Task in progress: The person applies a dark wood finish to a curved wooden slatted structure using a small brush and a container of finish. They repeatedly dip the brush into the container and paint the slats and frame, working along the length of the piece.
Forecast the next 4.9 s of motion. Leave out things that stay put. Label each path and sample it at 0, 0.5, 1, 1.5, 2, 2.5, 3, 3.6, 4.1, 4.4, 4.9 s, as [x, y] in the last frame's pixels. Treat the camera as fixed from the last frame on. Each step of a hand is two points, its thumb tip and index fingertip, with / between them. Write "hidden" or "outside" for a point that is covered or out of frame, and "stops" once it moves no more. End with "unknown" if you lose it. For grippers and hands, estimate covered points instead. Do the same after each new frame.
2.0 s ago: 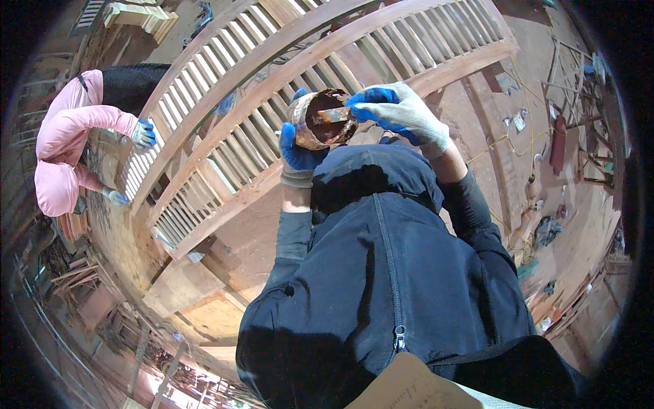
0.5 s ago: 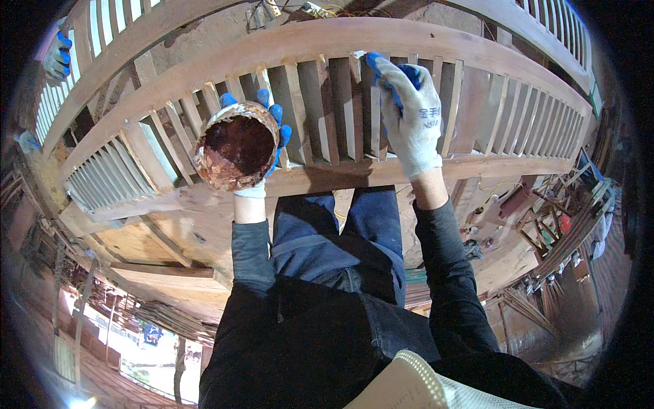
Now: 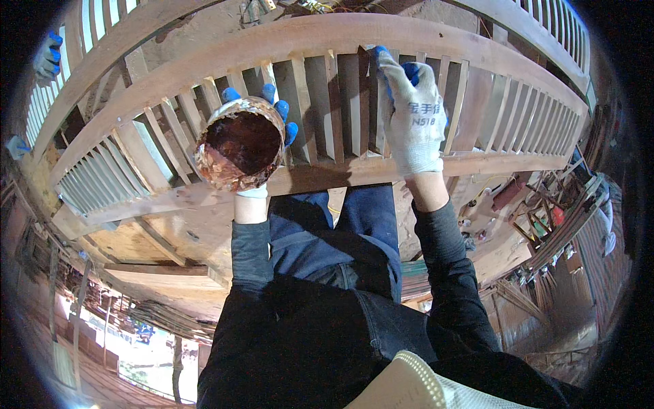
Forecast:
stained round container of brown finish: [240, 144] [237, 146] [233, 146] [233, 145] [229, 143] [228, 144] [225, 145] stops
small flat metal-bladed applicator: [369, 50] [371, 65] [400, 56] [401, 55] [418, 51] [421, 67] [432, 59] [430, 52] [452, 67] [443, 56] [442, 65]
left hand: [216, 117]/[224, 92] [214, 114]/[234, 91] [217, 108]/[229, 87] [214, 110]/[225, 86] [214, 104]/[248, 87] [211, 109]/[243, 87] [209, 112]/[246, 91] [209, 111]/[234, 87] [211, 108]/[235, 87] [213, 106]/[228, 86] [213, 106]/[228, 85]
right hand: [391, 85]/[383, 59] [389, 101]/[386, 75] [410, 93]/[409, 70] [415, 89]/[414, 67] [427, 87]/[428, 69] [431, 100]/[433, 81] [442, 96]/[442, 74] [445, 89]/[445, 68] [462, 97]/[462, 80] [442, 94]/[445, 76] [456, 100]/[452, 76]

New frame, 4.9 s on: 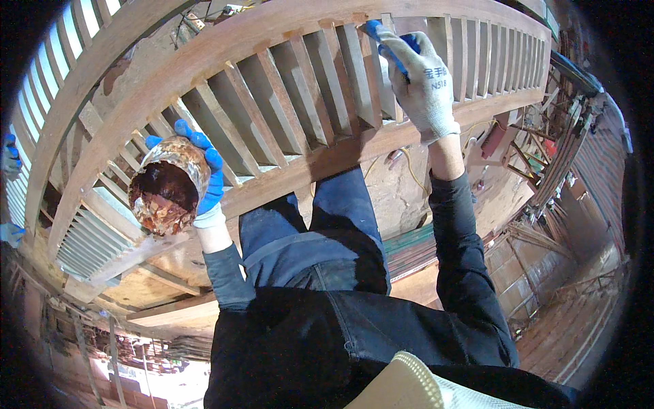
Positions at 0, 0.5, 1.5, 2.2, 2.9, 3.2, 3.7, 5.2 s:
small flat metal-bladed applicator: [363, 28] [361, 16] [390, 26] [398, 27] [394, 12] [385, 17] [385, 18] [393, 37]
left hand: [151, 153]/[154, 131] [149, 155]/[158, 131] [152, 165]/[149, 141] [150, 160]/[151, 137] [151, 162]/[149, 141] [149, 163]/[147, 142] [149, 160]/[147, 137] [150, 158]/[154, 135]
right hand: [392, 60]/[377, 36] [390, 54]/[376, 30] [411, 57]/[406, 39] [418, 60]/[412, 38] [432, 37]/[418, 19] [416, 50]/[406, 30] [396, 55]/[395, 41] [419, 60]/[410, 36]

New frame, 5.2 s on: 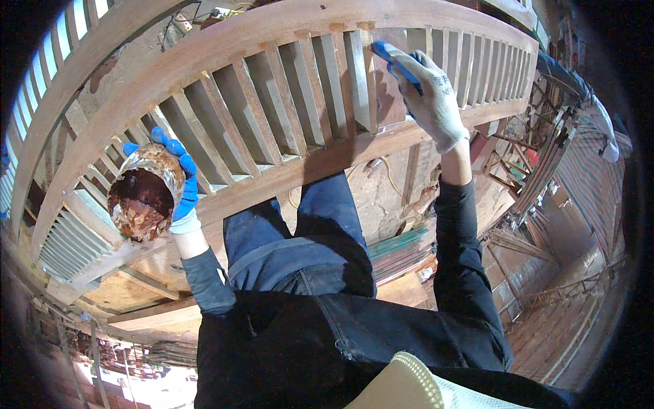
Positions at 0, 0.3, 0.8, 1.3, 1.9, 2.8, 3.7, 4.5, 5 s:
stained round container of brown finish: [145, 192] [152, 190] [263, 188] [316, 197] [360, 201] [363, 175] [363, 183] [364, 181] [358, 184]
small flat metal-bladed applicator: [371, 47] [407, 61] [424, 78] [390, 110] [362, 111] [417, 136] hidden [406, 155] [375, 105]
left hand: [130, 164]/[134, 141] [131, 156]/[141, 130] [238, 182]/[241, 154] [289, 219]/[297, 176] [343, 211]/[337, 181] [342, 226]/[321, 173] [357, 209]/[324, 166] [353, 224]/[322, 178] unknown
right hand: [396, 70]/[388, 46] [429, 71]/[404, 55] [443, 86]/[423, 71] [414, 111]/[400, 101] [392, 99]/[373, 103] [435, 138]/[417, 126] [393, 171]/[381, 170] [421, 151]/[408, 143] [407, 105]/[394, 92]

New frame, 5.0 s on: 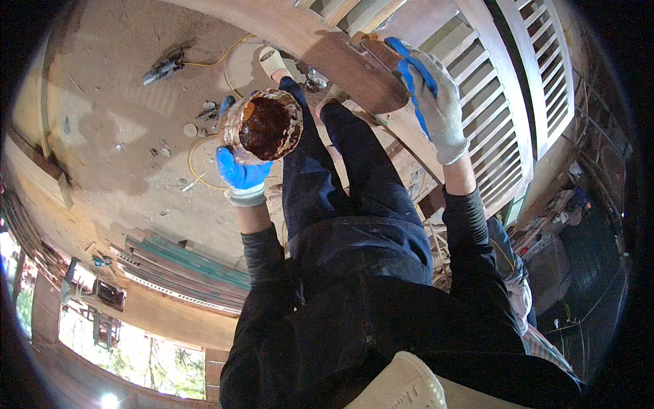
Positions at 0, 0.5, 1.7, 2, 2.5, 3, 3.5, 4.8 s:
stained round container of brown finish: [274, 117] [265, 128] [275, 125] stops
small flat metal-bladed applicator: [376, 43] [377, 35] [365, 44] [373, 36] [387, 32] [388, 22] [390, 26] [393, 17]
right hand: [407, 69]/[405, 49] [401, 55]/[389, 34] [394, 63]/[376, 45] [409, 60]/[390, 33] [412, 58]/[400, 34] [420, 50]/[403, 26] [425, 56]/[405, 27] [425, 45]/[411, 23]

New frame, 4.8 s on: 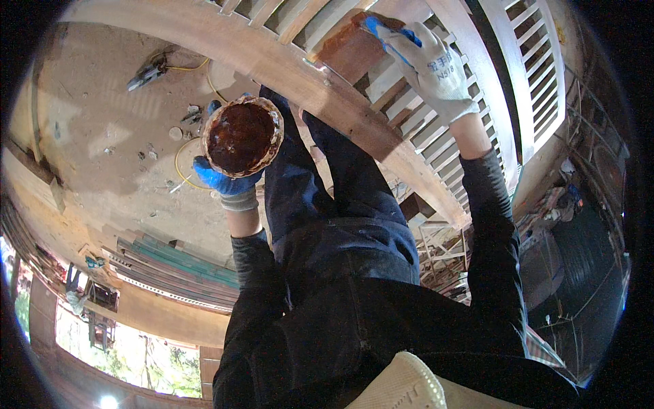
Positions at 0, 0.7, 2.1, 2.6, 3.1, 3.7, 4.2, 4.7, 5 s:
small flat metal-bladed applicator: [360, 25] [372, 13] [396, 14] outside [381, 8] outside outside [420, 9] outside
right hand: [395, 52]/[378, 30] [407, 44]/[389, 21] [414, 15]/[412, 14] [424, 22]/outside [413, 40]/[396, 15] [417, 26]/outside [422, 32]/[405, 8] [444, 13]/[427, 19] [450, 14]/[443, 0]

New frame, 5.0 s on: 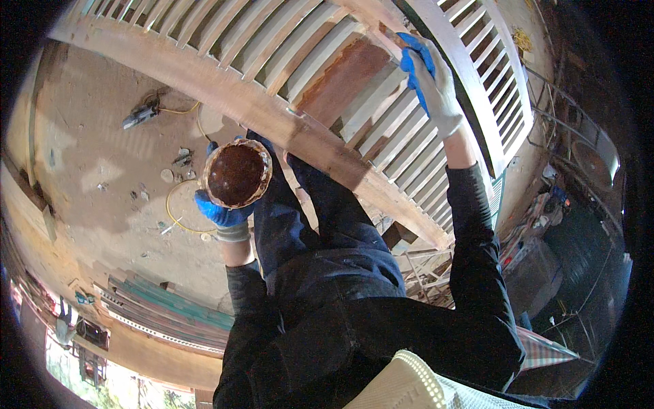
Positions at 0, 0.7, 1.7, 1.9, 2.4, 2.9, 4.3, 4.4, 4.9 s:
small flat metal-bladed applicator: [391, 36] hidden [367, 39] [360, 40] [360, 48] [364, 43] [375, 30] [368, 39] [358, 55]
left hand: [191, 194]/[218, 146] [213, 183]/[221, 137] [191, 187]/[206, 139] [186, 182]/[205, 141] [183, 188]/[200, 146] [208, 177]/[208, 147] [182, 198]/[204, 150] [181, 197]/[203, 148] [193, 186]/[206, 148]
right hand: [407, 53]/[401, 41] [285, 171]/[272, 163] [392, 61]/[381, 40] [388, 63]/[374, 43] [384, 74]/[370, 51] [386, 68]/[373, 45] [397, 57]/[379, 33] [397, 65]/[377, 41] [386, 74]/[368, 48]

